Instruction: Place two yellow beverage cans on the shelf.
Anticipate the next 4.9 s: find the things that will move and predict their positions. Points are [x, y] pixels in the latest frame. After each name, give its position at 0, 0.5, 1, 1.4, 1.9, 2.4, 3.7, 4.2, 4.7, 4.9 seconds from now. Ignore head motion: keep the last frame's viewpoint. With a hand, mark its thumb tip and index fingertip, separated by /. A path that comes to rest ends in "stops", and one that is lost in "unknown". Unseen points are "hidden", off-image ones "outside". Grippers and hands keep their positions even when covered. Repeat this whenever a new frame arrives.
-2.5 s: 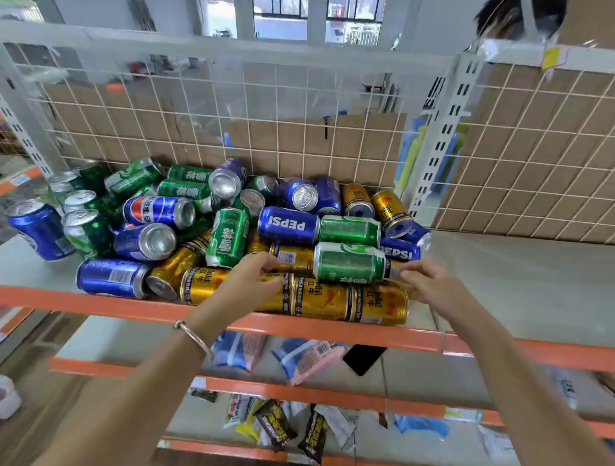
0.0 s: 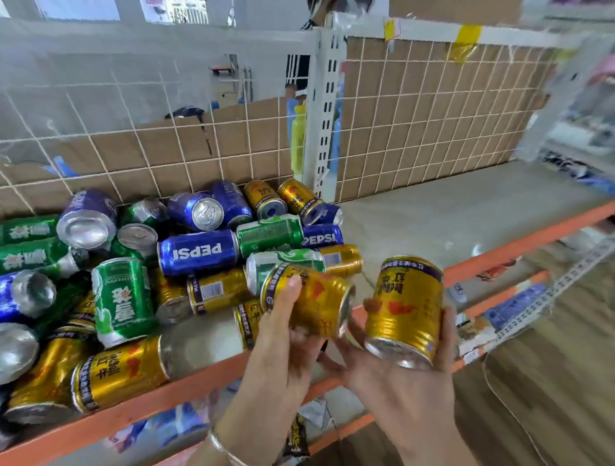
yellow beverage can: [307, 301] [462, 344] [597, 360] [565, 274] [513, 205] [513, 202] [501, 171] [492, 165] [497, 159] [502, 158]
yellow beverage can: hidden [574, 317] outside outside [567, 199] [540, 187] [520, 164] [510, 157] [517, 154] [527, 151]
left hand: [308, 282]/[313, 283] [486, 398]/[445, 314] outside/[609, 338] [599, 317]/[572, 274] [536, 230]/[517, 203] [525, 218]/[514, 192] [517, 179]/[492, 171] [503, 174]/[482, 165] [503, 168]/[488, 159] [511, 167]/[491, 160]

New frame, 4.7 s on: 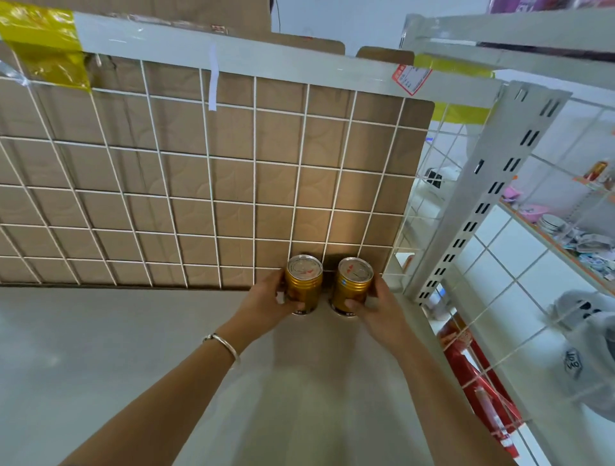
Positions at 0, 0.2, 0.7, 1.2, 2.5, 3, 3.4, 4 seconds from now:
yellow beverage can: [304, 283] [318, 284] [366, 280] stops
yellow beverage can: [352, 285] [380, 284] [401, 285] [403, 287] hidden hidden hidden hidden
left hand: [304, 305]/[294, 277] [325, 308]/[301, 281] [377, 306]/[348, 277] [358, 325]/[342, 281] unknown
right hand: [343, 304]/[358, 272] [368, 300]/[389, 270] [391, 300]/[413, 268] [399, 307]/[420, 278] outside outside outside outside

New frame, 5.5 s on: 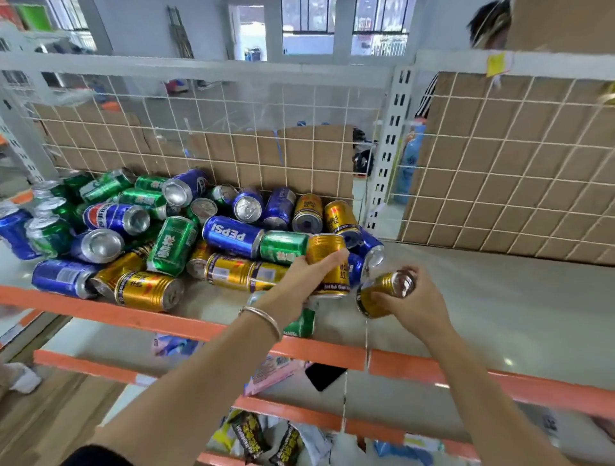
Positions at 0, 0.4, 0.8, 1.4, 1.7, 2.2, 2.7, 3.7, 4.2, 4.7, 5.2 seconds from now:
yellow beverage can: [329, 264] [401, 294] [400, 303] [405, 302] [411, 300] [498, 287] outside outside outside stops
yellow beverage can: [385, 293] [436, 315] [436, 303] [443, 302] [454, 304] [543, 299] outside outside outside outside outside
left hand: [349, 253]/[334, 261] [434, 296]/[391, 274] [413, 335]/[385, 284] [421, 333]/[398, 293] [437, 328]/[408, 299] [523, 276]/[507, 276] outside outside outside outside outside
right hand: [370, 295]/[396, 268] [430, 319]/[443, 263] [421, 327]/[451, 286] [444, 316]/[446, 289] [474, 293]/[442, 297] [556, 281]/[511, 281] outside outside outside outside outside

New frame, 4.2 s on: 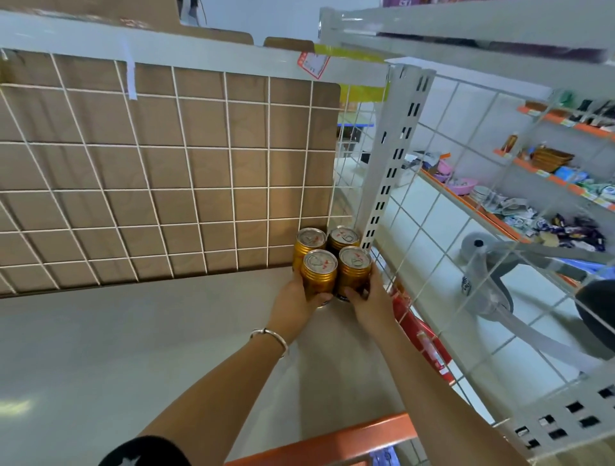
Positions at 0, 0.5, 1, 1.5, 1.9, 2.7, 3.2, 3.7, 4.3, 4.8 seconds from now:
left hand: [333, 294]/[310, 265] [289, 316]/[267, 284] [90, 383]/[88, 346] outside outside outside outside outside outside outside
right hand: [343, 290]/[366, 258] [350, 316]/[365, 280] [246, 353]/[256, 320] outside outside outside outside outside outside outside

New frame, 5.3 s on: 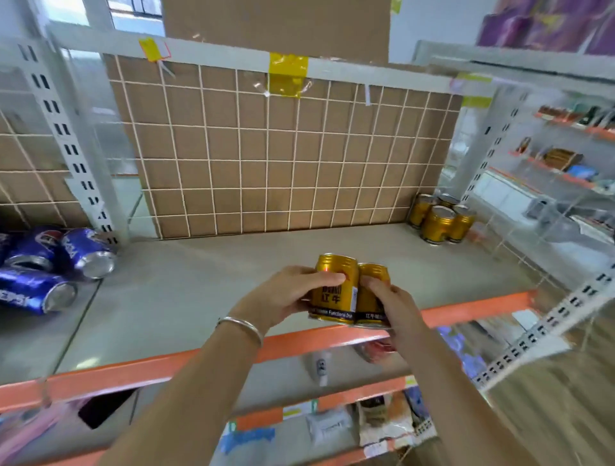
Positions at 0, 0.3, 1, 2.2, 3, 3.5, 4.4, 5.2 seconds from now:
yellow beverage can: [334, 288] [405, 289] [451, 248] [450, 241] stops
yellow beverage can: [372, 295] [445, 297] [482, 253] [478, 237] stops
left hand: [346, 280]/[340, 286] [422, 286]/[412, 281] [466, 248]/[455, 237] [462, 253]/[438, 229] [465, 284]/[455, 269] [364, 323]/[351, 311] outside outside
right hand: [359, 281]/[358, 287] [427, 283]/[434, 284] [469, 247]/[472, 239] [471, 243]/[474, 224] [470, 276]/[464, 264] [361, 314]/[345, 311] outside outside

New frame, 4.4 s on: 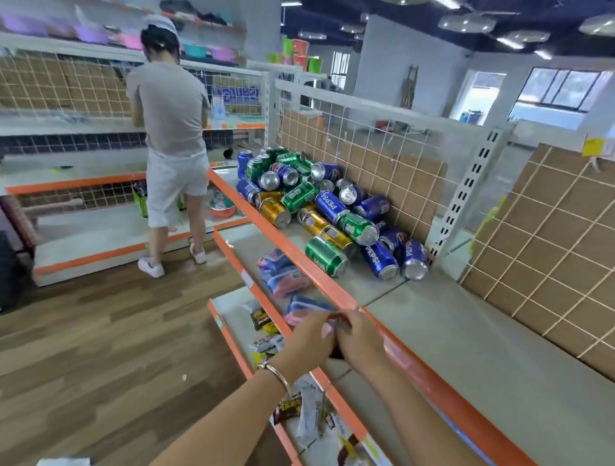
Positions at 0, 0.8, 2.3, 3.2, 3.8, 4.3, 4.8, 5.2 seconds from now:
yellow beverage can: [275, 212] [275, 212] [278, 215] [292, 215] [314, 209] [401, 267] outside outside
yellow beverage can: [313, 221] [313, 221] [304, 221] [306, 222] [337, 215] [436, 295] outside outside
left hand: [333, 330]/[338, 317] [278, 211]/[277, 211] [268, 215]/[286, 200] [299, 210]/[288, 223] [316, 195]/[328, 209] [410, 251]/[421, 273] outside outside
right hand: [335, 325]/[328, 320] [304, 230]/[315, 223] [290, 213]/[317, 205] [296, 220]/[317, 213] [327, 207]/[336, 219] [429, 284]/[429, 293] outside outside

